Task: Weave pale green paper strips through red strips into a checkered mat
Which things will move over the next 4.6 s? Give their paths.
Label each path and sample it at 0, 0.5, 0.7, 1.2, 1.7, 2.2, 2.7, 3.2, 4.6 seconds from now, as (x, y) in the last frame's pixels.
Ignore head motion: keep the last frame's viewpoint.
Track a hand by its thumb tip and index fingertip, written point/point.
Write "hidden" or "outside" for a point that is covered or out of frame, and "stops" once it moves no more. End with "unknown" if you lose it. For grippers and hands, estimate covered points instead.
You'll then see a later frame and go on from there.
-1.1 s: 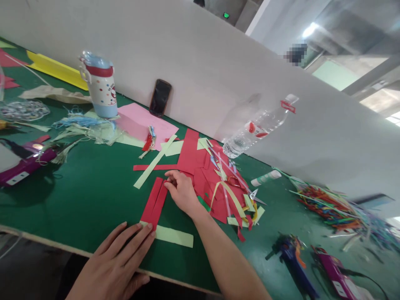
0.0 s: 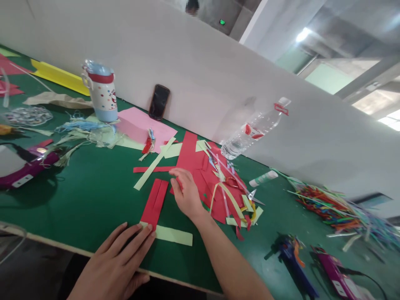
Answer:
thin curved pale green paper strip: (223, 185) (223, 185) (223, 185) (223, 185) (223, 185) (223, 185) (219, 185) (216, 188) (212, 186)
left hand: (148, 263)/(158, 235) (149, 264)/(158, 238) (152, 266)/(159, 237) (143, 266)/(153, 238) (147, 268)/(154, 240) (144, 275)/(153, 241) (142, 275)/(155, 242) (144, 270)/(154, 234) (144, 270)/(153, 235)
right hand: (173, 179)/(167, 173) (154, 242)/(148, 221) (157, 230)/(150, 213) (154, 237)/(150, 215) (154, 237)/(151, 214) (153, 238)/(150, 216) (225, 192)/(218, 183) (223, 190)/(217, 183) (222, 190)/(220, 180)

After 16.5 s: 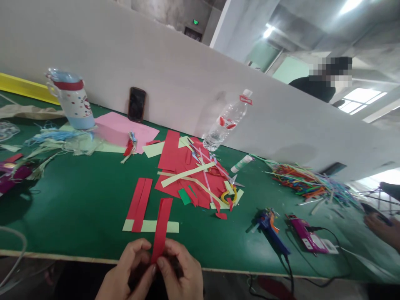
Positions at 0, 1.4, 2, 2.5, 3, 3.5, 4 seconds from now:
red paper strip: (162, 229) (190, 213) (186, 213) (181, 212) (187, 210) (158, 217) (149, 220)
folded pale green paper strip: (151, 226) (151, 226) (151, 226) (151, 226) (155, 225) (148, 223) (157, 221)
left hand: (153, 263)/(151, 248) (131, 248)/(143, 234) (129, 248)/(142, 235) (136, 249)/(149, 238) (144, 261)/(152, 229) (138, 257)/(149, 229) (135, 257)/(147, 236)
right hand: (160, 257)/(158, 244) (188, 229)/(186, 235) (182, 227)/(181, 235) (180, 226)/(177, 232) (185, 228)/(183, 235) (157, 233)/(150, 239) (153, 232)/(151, 235)

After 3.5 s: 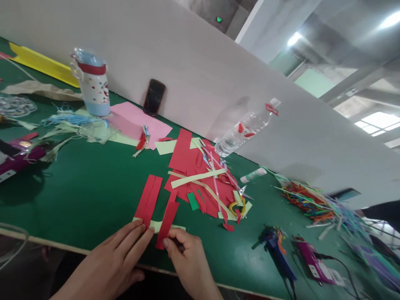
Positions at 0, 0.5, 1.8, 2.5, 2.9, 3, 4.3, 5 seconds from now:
red paper strip: (168, 221) (157, 222) (161, 213) (170, 213) (166, 210) (167, 210) (162, 216) (166, 218)
folded pale green paper strip: (157, 226) (166, 224) (166, 224) (158, 225) (172, 234) (172, 234) (174, 232) (170, 233)
left hand: (142, 259)/(156, 232) (139, 259)/(153, 238) (129, 257)/(147, 234) (135, 240)/(152, 227) (139, 228)/(150, 230) (140, 227)/(149, 231) (146, 224)/(152, 222) (144, 226)/(153, 224)
right hand: (165, 238)/(158, 243) (161, 236)/(158, 239) (155, 241)/(153, 234) (172, 240)/(169, 237) (158, 243)/(159, 233) (158, 239)/(158, 236) (180, 231)/(177, 230) (174, 230)/(171, 235)

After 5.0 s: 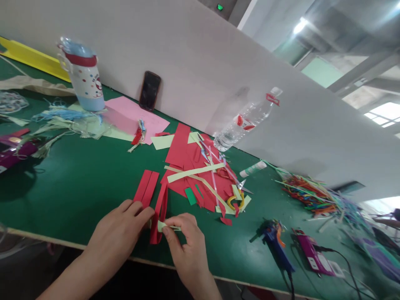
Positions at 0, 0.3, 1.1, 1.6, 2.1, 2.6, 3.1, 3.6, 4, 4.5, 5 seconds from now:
red paper strip: (159, 212) (161, 214) (158, 212) (161, 209) (187, 212) (176, 212) (157, 206) stops
folded pale green paper strip: (162, 227) (162, 237) (165, 228) (167, 229) (162, 224) (161, 224) (155, 231) (161, 222) (161, 222) (163, 220) (159, 222)
left hand: (138, 220)/(149, 218) (137, 220)/(148, 220) (140, 217)/(149, 219) (140, 216)/(147, 220) (145, 215)/(144, 223) (145, 215)/(143, 223) (144, 215)/(143, 222) (138, 214)/(141, 223) (140, 227)/(145, 221) (139, 225)/(152, 220) (142, 225)/(153, 216)
right hand: (168, 224)/(165, 229) (155, 247)/(171, 209) (146, 240)/(163, 206) (164, 233)/(180, 201) (192, 234)/(202, 211) (184, 236)/(186, 211) (159, 234)/(156, 215) (160, 241)/(153, 230) (158, 237)/(155, 227) (158, 230)/(155, 226) (170, 231)/(164, 217)

